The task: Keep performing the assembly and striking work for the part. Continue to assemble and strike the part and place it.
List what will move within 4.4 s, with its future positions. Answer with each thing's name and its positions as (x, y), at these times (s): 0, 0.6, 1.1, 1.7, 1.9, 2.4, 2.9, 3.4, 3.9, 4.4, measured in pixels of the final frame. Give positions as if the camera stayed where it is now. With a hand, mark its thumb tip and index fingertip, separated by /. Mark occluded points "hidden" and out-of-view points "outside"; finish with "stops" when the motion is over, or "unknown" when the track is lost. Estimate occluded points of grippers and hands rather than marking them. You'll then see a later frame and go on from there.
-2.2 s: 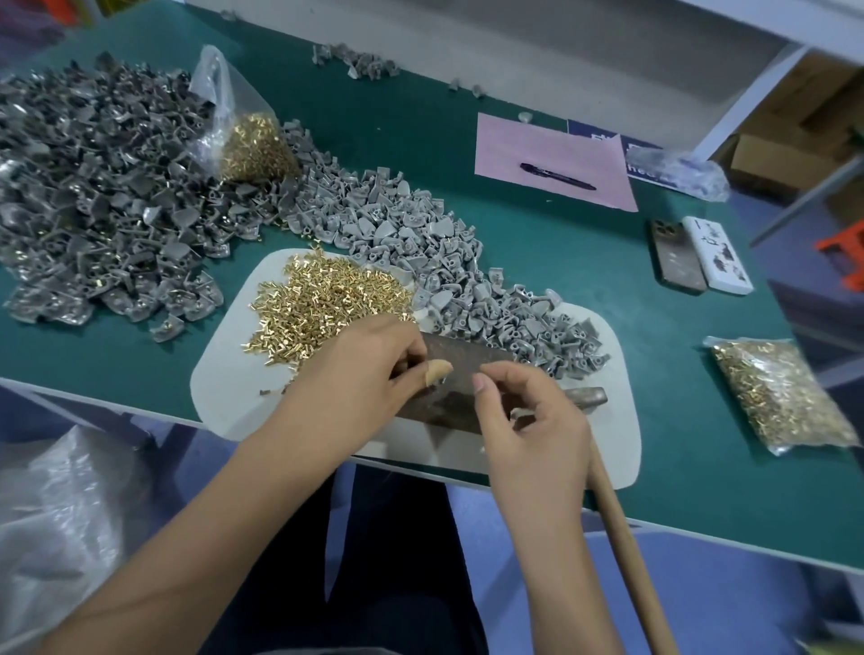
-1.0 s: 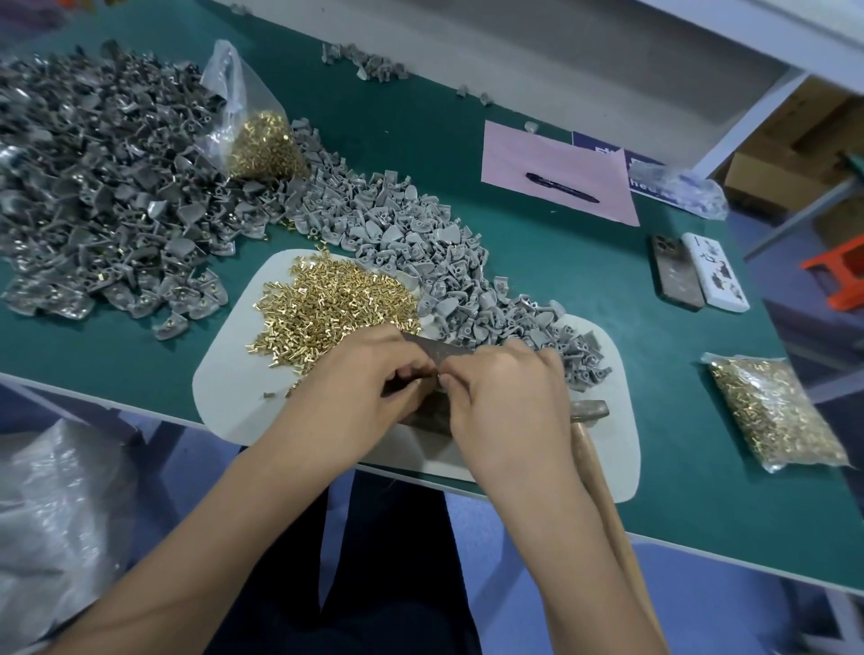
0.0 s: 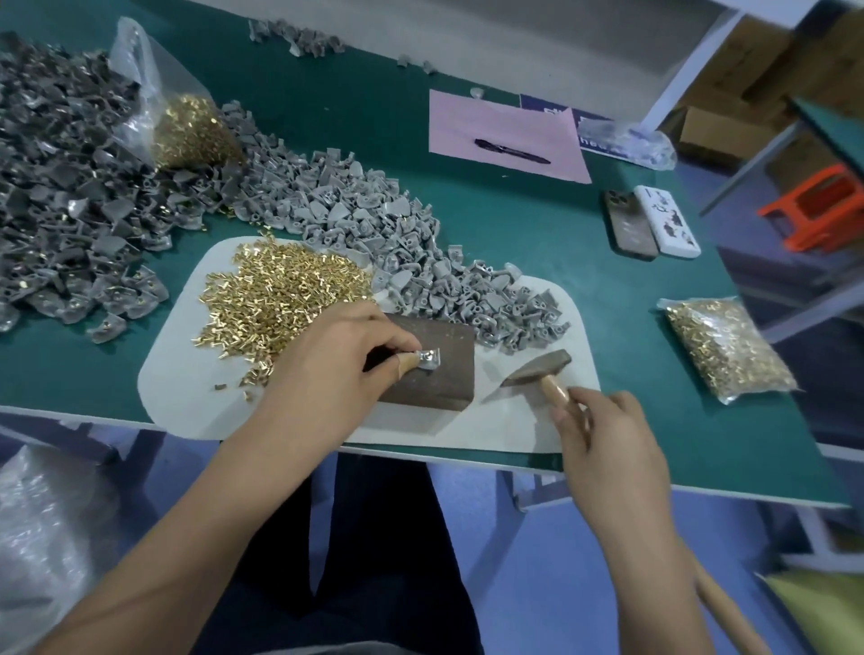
wooden-handled hammer: (605, 456) (554, 403) (534, 427) (542, 427) (567, 437) (559, 430) stops
small grey plastic part: (428, 359) (426, 359) (420, 359) (422, 360) (423, 361) (363, 377) (164, 380) (119, 361) hidden hidden
left hand: (418, 355)/(421, 346) (415, 360)/(415, 347) (417, 362)/(417, 344) (415, 357)/(417, 343) (414, 353)/(415, 343) (348, 382)/(349, 377) (158, 391)/(158, 374) (85, 383)/(85, 363) (113, 319)/(110, 295) (157, 390)/(162, 358)
right hand: (557, 409)/(560, 398) (517, 347)/(500, 328) (493, 371)/(479, 339) (493, 379)/(486, 342) (538, 393)/(536, 351) (425, 382)/(422, 364) (181, 380)/(168, 375) (127, 348)/(132, 346) (127, 286)/(112, 264) (225, 295)/(208, 279)

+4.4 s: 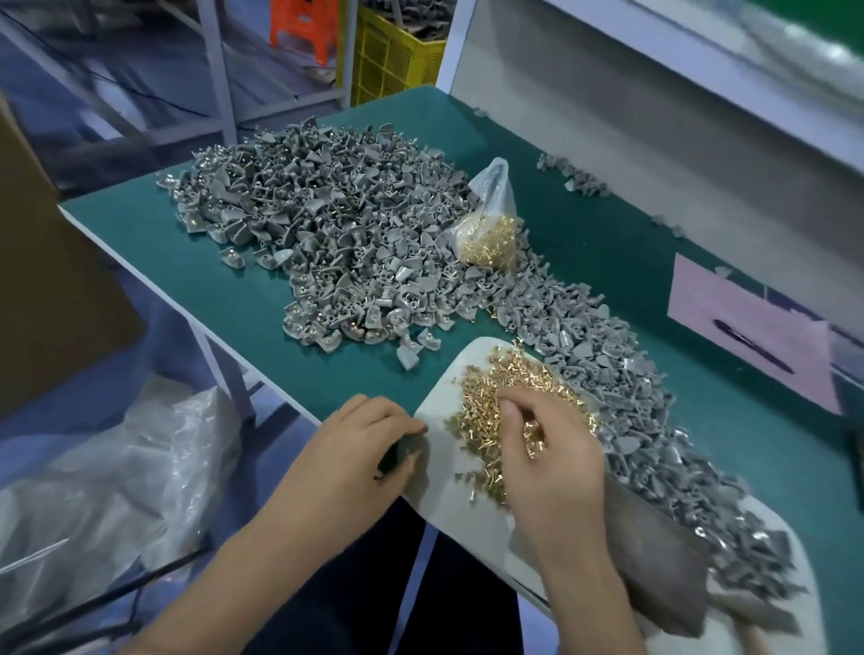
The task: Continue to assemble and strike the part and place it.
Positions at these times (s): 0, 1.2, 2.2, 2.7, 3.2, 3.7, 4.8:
left hand: (411, 455)/(425, 430) (619, 499)/(606, 514) (802, 581)/(801, 525) (811, 586)/(803, 538) (754, 481)/(741, 440) (728, 483)/(706, 482) (793, 603)/(822, 609)
right hand: (506, 409)/(497, 389) (608, 519)/(620, 497) outside outside outside (793, 653)/(799, 651) outside

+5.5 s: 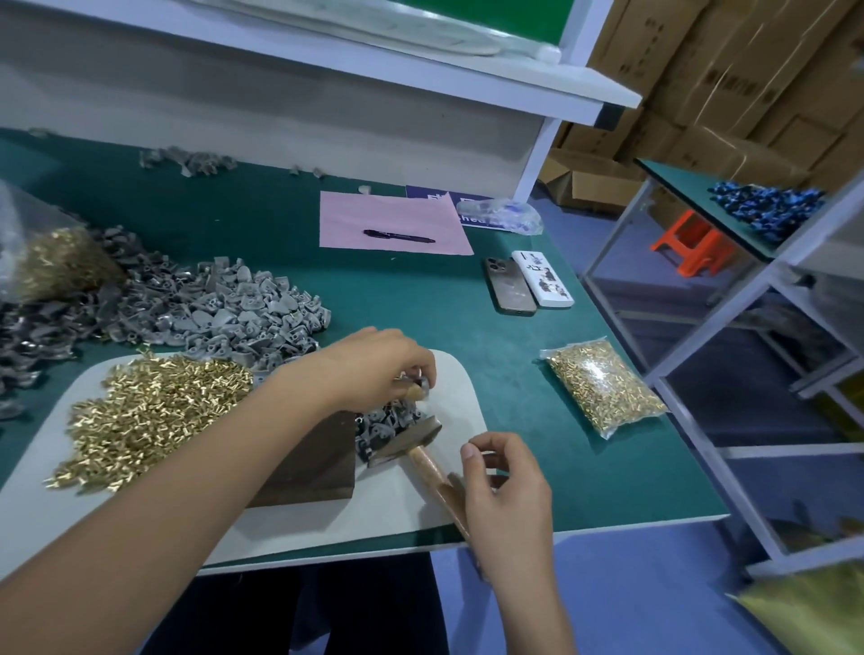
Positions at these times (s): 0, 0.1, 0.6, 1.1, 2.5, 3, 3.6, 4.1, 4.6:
wooden-handled hammer: (452, 502) (452, 502) (452, 502) (452, 502) (452, 502) (452, 502) (452, 502) (468, 529) (479, 505)
small grey plastic part: (420, 381) (410, 390) (286, 424) (277, 470) (268, 466) (264, 468) (264, 466) (279, 471) (306, 472)
left hand: (424, 390)/(432, 383) (414, 395)/(425, 385) (278, 430)/(293, 412) (264, 468)/(266, 462) (260, 468)/(261, 452) (254, 468)/(260, 448) (255, 468)/(257, 453) (268, 470)/(266, 468) (294, 467)/(296, 460)
right hand: (469, 447)/(466, 453) (459, 451)/(456, 456) (402, 457)/(398, 463) (305, 464)/(288, 453) (278, 456)/(273, 466) (271, 453)/(269, 454) (282, 464)/(281, 480) (397, 465)/(418, 450) (449, 456)/(441, 487)

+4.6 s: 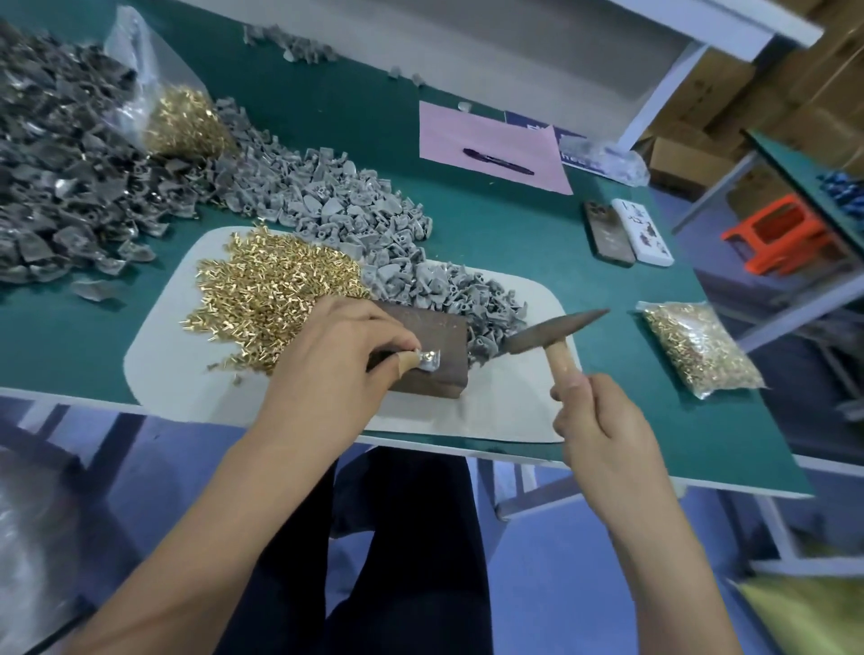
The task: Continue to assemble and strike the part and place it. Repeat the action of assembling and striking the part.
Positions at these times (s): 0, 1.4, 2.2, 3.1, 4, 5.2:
wooden-handled hammer: (594, 425) (558, 394) (594, 425) (564, 425) stops
small grey plastic part: (428, 361) (426, 359) (424, 360) (253, 354) (112, 304) (114, 306)
left hand: (418, 354)/(419, 348) (417, 353)/(420, 339) (419, 349)/(419, 340) (236, 353)/(235, 348) (104, 330)/(87, 318) (125, 341)/(146, 337)
right hand: (574, 373)/(554, 402) (531, 353)/(506, 349) (567, 384)/(560, 362) (254, 345)/(246, 333) (176, 320)/(188, 292) (188, 309)/(191, 304)

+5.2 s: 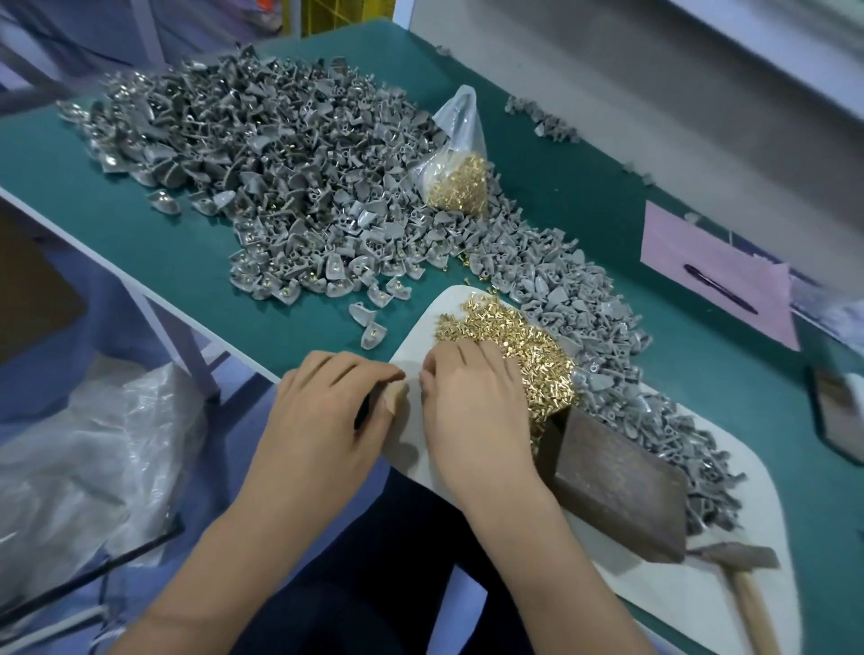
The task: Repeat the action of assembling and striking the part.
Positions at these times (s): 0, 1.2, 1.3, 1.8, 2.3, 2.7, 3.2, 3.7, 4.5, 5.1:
small grey plastic part: hidden hidden (641, 417) (682, 410) (617, 476) (627, 478) (626, 486) stops
left hand: (394, 387)/(397, 380) (650, 423)/(669, 414) (651, 423)/(653, 422) (695, 409)/(696, 410) (611, 454)/(614, 463) (664, 493)/(625, 467) (615, 490)/(619, 467) (621, 486)/(622, 478) (613, 486)/(616, 475) (613, 486)/(614, 476)
right hand: (433, 364)/(430, 356) (667, 497)/(675, 483) (670, 498)/(677, 483) (668, 496)/(675, 481) (673, 496)/(678, 481) (674, 495)/(677, 480) (664, 490)/(671, 475) (629, 483)/(621, 484) (622, 483)/(611, 479) (629, 490)/(625, 499)

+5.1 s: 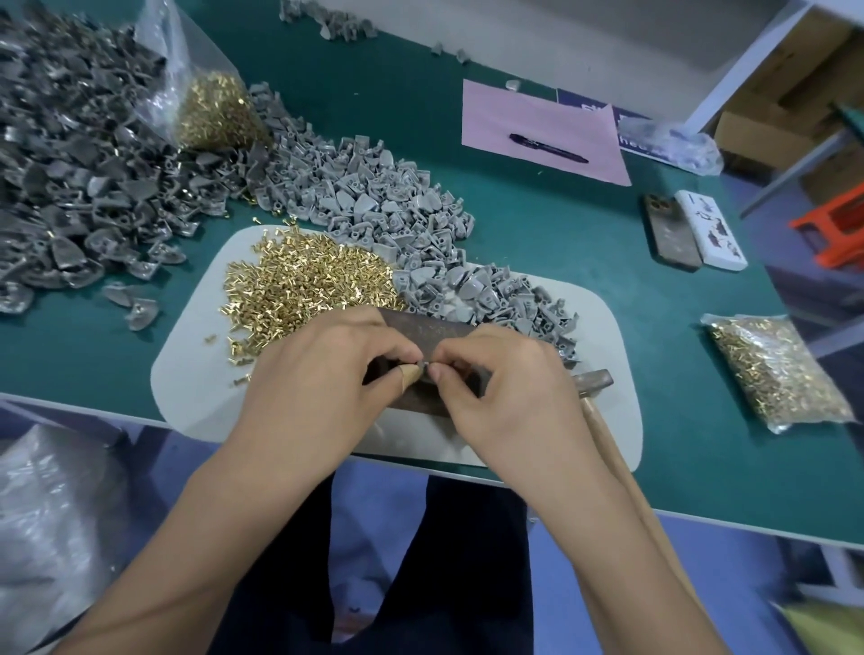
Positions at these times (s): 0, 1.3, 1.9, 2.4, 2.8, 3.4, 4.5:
wooden-handled hammer: (624, 479) (630, 492) (621, 450) (626, 441) (596, 459) (641, 451) (641, 449)
small grey plastic part: (425, 370) (472, 380) stops
left hand: (418, 370)/(418, 361) (458, 383)/(461, 379) (458, 378)/(460, 366) (463, 373)/(464, 362) stops
right hand: (434, 368)/(431, 378) (578, 418)/(598, 397) (551, 365)/(544, 389) (570, 359)/(555, 370) (527, 382)/(525, 364) (539, 350)/(535, 333) (573, 363)/(571, 388)

